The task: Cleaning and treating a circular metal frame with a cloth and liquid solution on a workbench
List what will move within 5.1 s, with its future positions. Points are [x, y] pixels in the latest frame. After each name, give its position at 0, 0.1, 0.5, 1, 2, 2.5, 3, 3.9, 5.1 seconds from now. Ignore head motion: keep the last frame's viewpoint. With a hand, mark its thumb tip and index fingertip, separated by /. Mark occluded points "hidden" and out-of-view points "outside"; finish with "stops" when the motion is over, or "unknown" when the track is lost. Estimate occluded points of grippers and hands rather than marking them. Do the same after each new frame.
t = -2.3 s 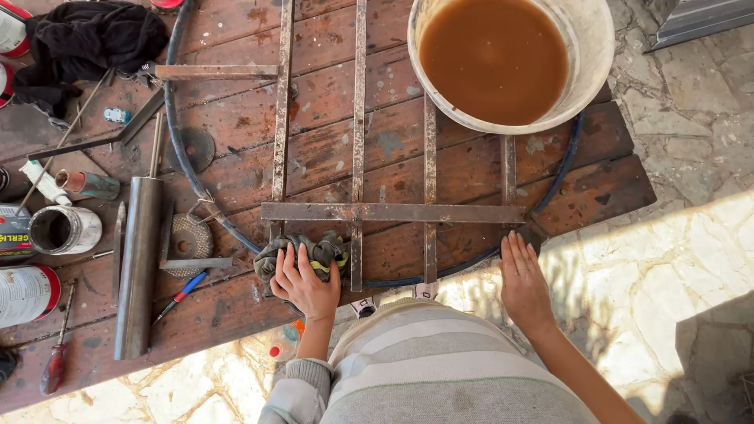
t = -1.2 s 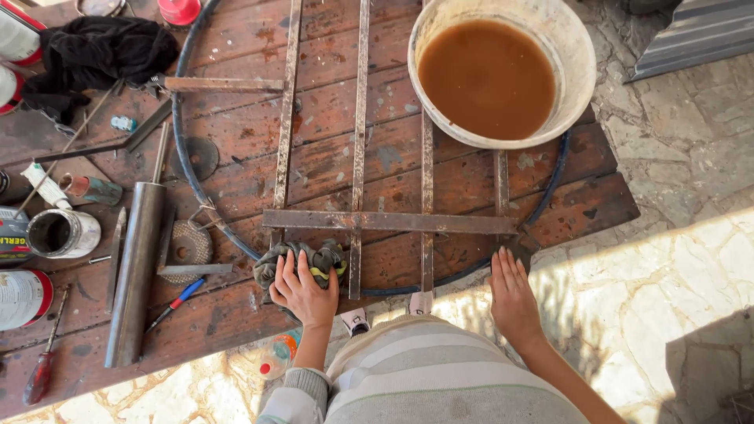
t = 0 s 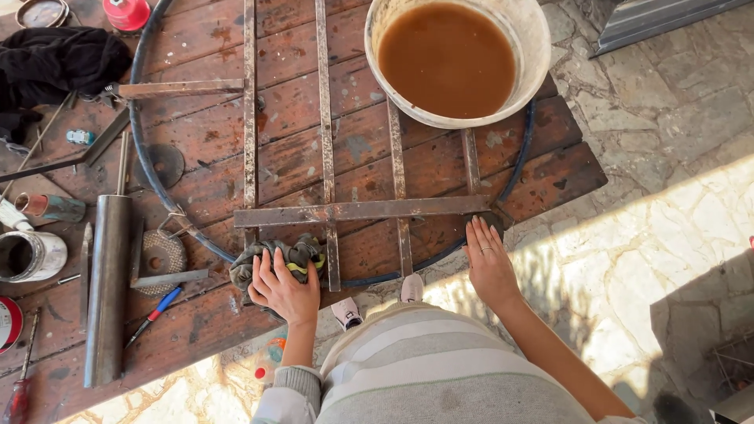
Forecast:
grey cloth with yellow trim: [278, 261] [279, 259] [278, 256] [423, 219] [377, 252] [295, 259] [299, 225] stops
black sandpaper piece: [487, 225] [489, 231] [490, 222] [564, 254] [544, 233] [505, 24] [491, 207] [492, 220] [478, 220]
left hand: [305, 258]/[278, 250] [305, 257]/[278, 248] [304, 256]/[279, 246] [460, 262]/[453, 221] [362, 257]/[359, 252] [277, 269]/[267, 248] [306, 240]/[286, 213] [316, 252]/[293, 218] [314, 249]/[291, 215]
right hand: [463, 247]/[466, 225] [466, 255]/[467, 232] [465, 245]/[468, 222] [582, 247]/[568, 234] [577, 218]/[539, 210] [498, 38]/[508, 18] [476, 217]/[503, 204] [456, 216]/[490, 211] [442, 210]/[484, 207]

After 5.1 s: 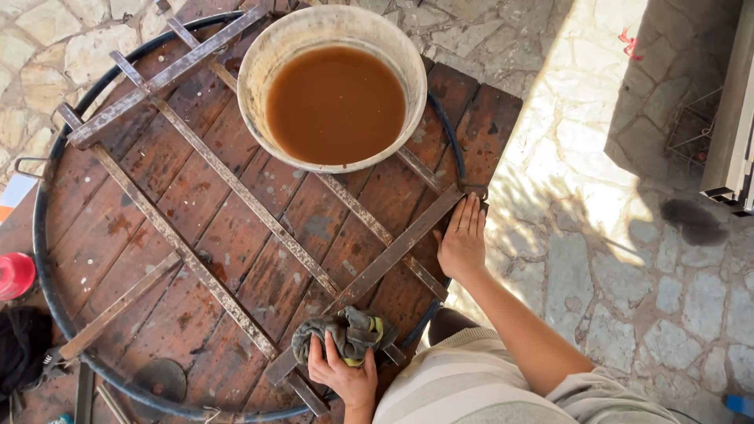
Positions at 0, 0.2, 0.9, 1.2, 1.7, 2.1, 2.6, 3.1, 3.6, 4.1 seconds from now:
black sandpaper piece: [471, 207] [475, 205] [477, 198] [475, 198] [475, 196] [474, 198] [559, 212] [475, 203] [474, 200] [478, 197]
right hand: [437, 221]/[466, 194] [434, 224]/[466, 196] [442, 214]/[473, 187] [439, 222]/[468, 194] [440, 220]/[468, 192] [439, 217]/[469, 191] [545, 218]/[566, 202] [440, 224]/[464, 198] [439, 223]/[466, 196] [443, 217]/[470, 190]

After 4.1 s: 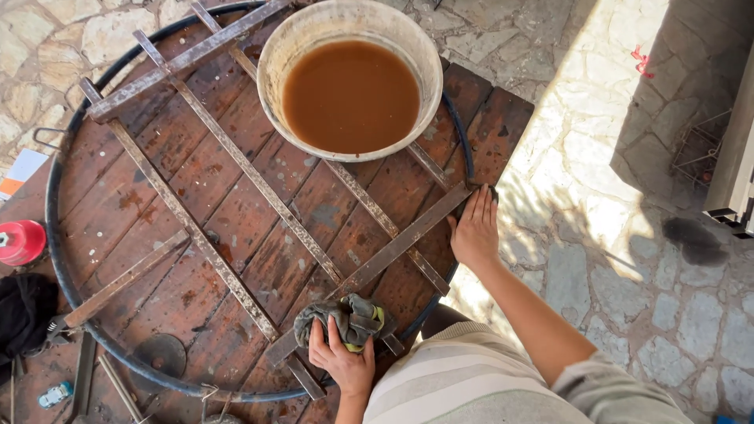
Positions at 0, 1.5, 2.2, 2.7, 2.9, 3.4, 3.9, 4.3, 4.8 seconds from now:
grey cloth with yellow trim: [342, 322] [343, 320] [344, 319] [351, 312] [390, 287] [481, 218] [486, 226] [437, 317] [356, 416]
black sandpaper piece: [484, 197] [479, 199] [484, 197] [557, 239] [556, 228] [590, 212] [576, 192] [551, 184] [455, 103]
left hand: [370, 334]/[329, 319] [372, 333]/[331, 318] [369, 331]/[330, 317] [350, 324]/[325, 306] [394, 302]/[370, 276] [508, 239]/[506, 207] [510, 226]/[501, 219] [410, 328]/[412, 310] [362, 412]/outside
right hand: [449, 214]/[477, 189] [443, 228]/[471, 200] [447, 233]/[470, 203] [592, 227]/[556, 217] [593, 216]/[550, 206] [620, 199]/[585, 192] [600, 175]/[566, 178] [573, 159]/[534, 169] [465, 97]/[455, 92]

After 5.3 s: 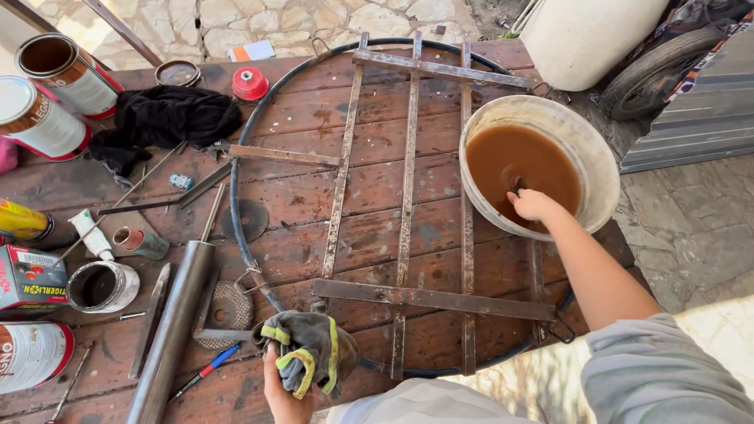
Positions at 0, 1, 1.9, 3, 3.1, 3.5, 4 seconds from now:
grey cloth with yellow trim: [304, 350] [350, 315] [377, 313] [526, 327] [519, 325] [506, 339] [319, 417]
black sandpaper piece: [517, 188] [553, 330] [553, 327] [645, 398] [649, 404] [670, 411] [660, 370]
left hand: [305, 365]/[272, 343] [324, 303]/[335, 292] [358, 302]/[366, 292] [551, 372]/[562, 344] [540, 375]/[556, 349] [534, 374]/[523, 356] outside/[289, 416]
right hand: [506, 191]/[518, 198] [509, 342]/[544, 327] [501, 326]/[541, 322] [639, 396]/[642, 383] [653, 404]/[648, 393] [690, 420]/[680, 404] [710, 366]/[651, 339]

